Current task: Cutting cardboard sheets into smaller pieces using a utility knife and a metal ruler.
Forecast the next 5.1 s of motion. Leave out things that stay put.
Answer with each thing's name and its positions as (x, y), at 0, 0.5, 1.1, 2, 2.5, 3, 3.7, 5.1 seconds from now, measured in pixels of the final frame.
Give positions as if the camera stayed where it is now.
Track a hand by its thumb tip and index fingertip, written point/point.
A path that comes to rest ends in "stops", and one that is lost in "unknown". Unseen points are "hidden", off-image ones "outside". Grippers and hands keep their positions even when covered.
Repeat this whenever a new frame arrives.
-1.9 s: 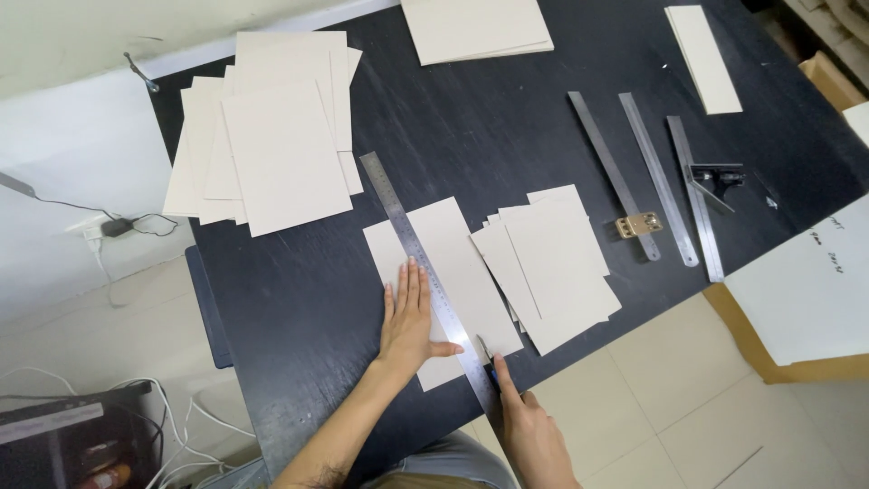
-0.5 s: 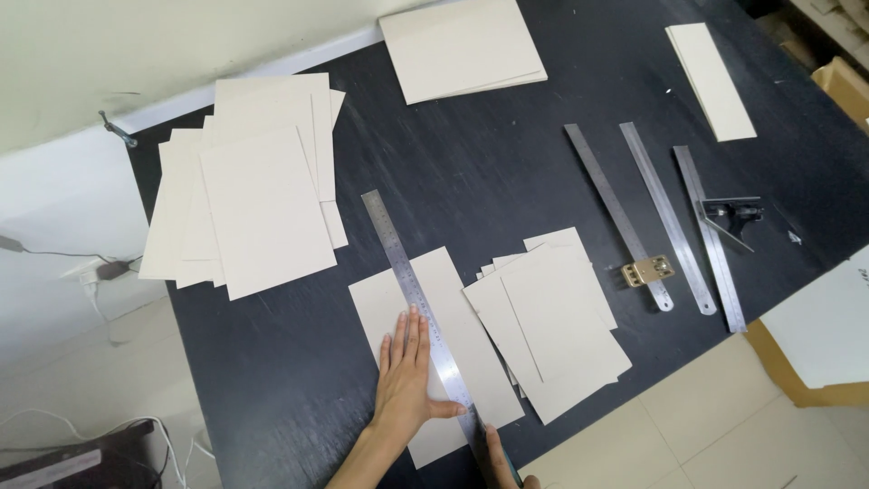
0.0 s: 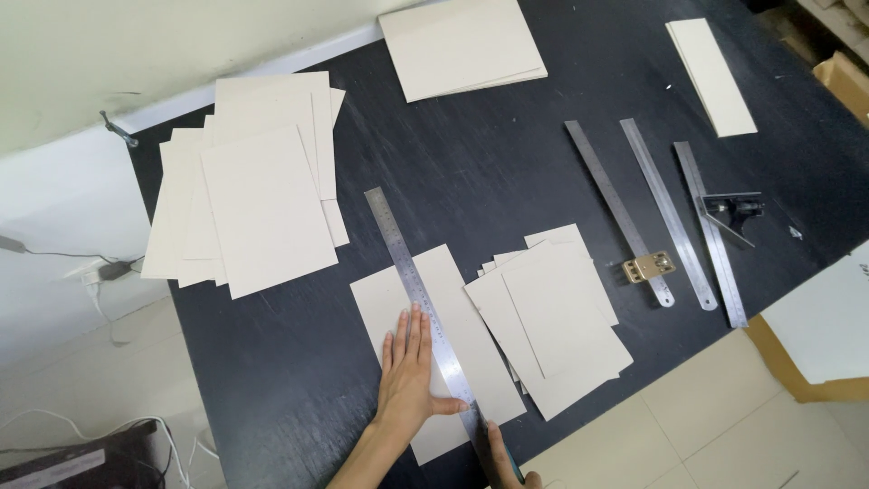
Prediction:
long steel ruler: (434, 334) (439, 334) (436, 338) (435, 349) (444, 351) (439, 346) (436, 355) hidden
blue utility knife: hidden hidden (420, 289) (419, 283) (488, 425) (428, 283) outside hidden
cardboard sheet: (437, 352) (440, 350) (427, 349) (428, 353) (439, 349) (434, 351) (436, 351) (420, 325)
left hand: (469, 413)/(424, 315) (470, 413)/(425, 316) (462, 410)/(427, 316) (459, 413)/(424, 321) (468, 411)/(427, 315) (465, 409)/(428, 317) (461, 417)/(422, 321) (398, 342)/(395, 333)

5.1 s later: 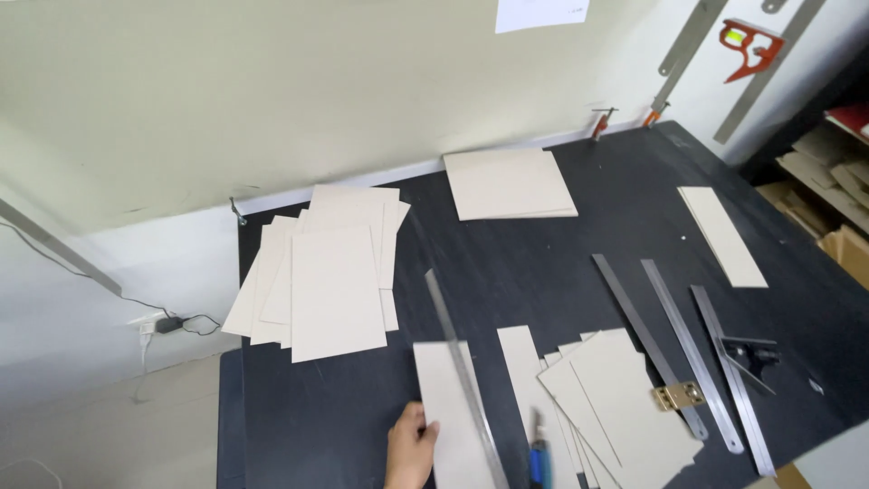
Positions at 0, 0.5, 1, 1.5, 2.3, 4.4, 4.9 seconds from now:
long steel ruler: hidden hidden (488, 389) (454, 441) (455, 434) (458, 417) (457, 417)
blue utility knife: hidden hidden (591, 464) outside outside hidden hidden
cardboard sheet: (452, 414) (471, 209) stops
cardboard sheet: (337, 292) (331, 286) (411, 407) (450, 431) (459, 421) stops
left hand: (434, 425)/(432, 415) (408, 285)/(380, 262) (422, 454)/(400, 412) (445, 462)/(411, 411) (469, 473)/(444, 394) (477, 478)/(454, 383) (476, 480)/(453, 383)

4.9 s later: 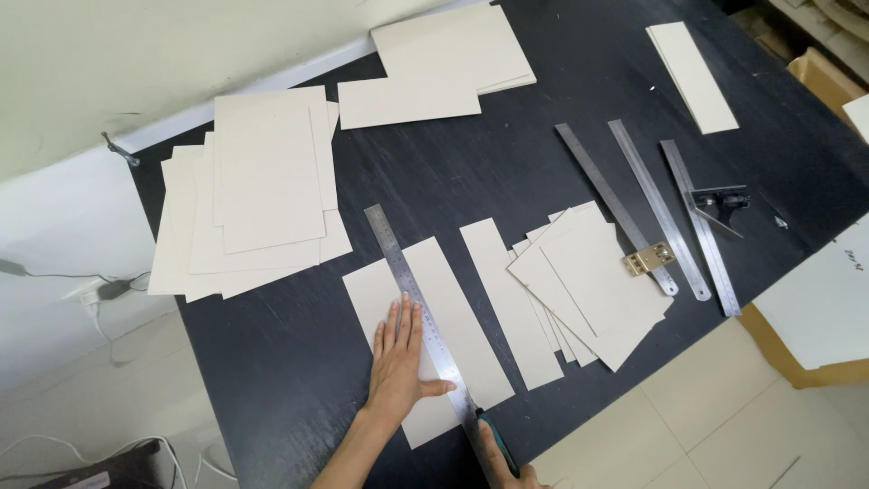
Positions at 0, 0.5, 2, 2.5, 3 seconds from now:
long steel ruler: (428, 337) (430, 338) (439, 357) stops
blue utility knife: hidden (495, 436) (454, 337) (431, 321) (420, 266)

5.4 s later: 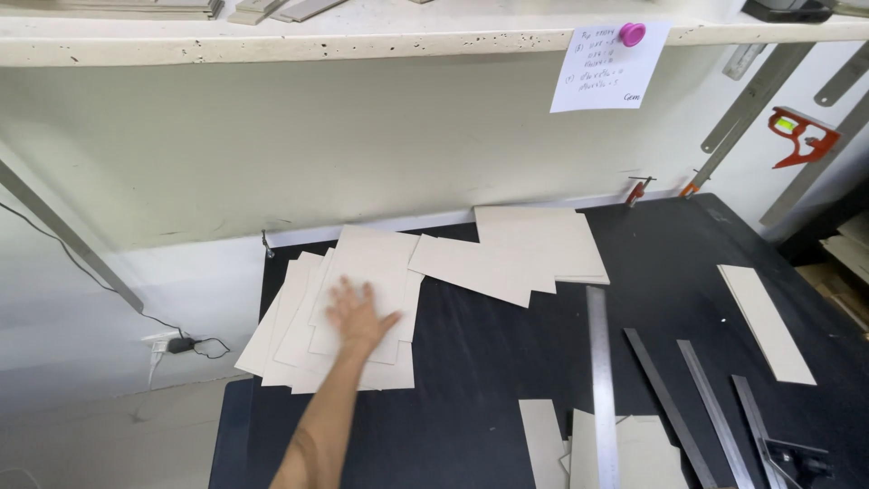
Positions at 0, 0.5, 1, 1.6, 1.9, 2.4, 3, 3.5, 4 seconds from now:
blue utility knife: hidden hidden outside outside outside outside outside (480, 427) outside
cardboard sheet: (358, 307) (451, 469) outside outside outside outside outside outside outside
left hand: (401, 313)/(371, 287) outside/(427, 473) outside/(458, 457) outside/(460, 455) outside/(466, 447) outside/(469, 449) outside/(467, 449) outside/(470, 454) outside/(465, 455)

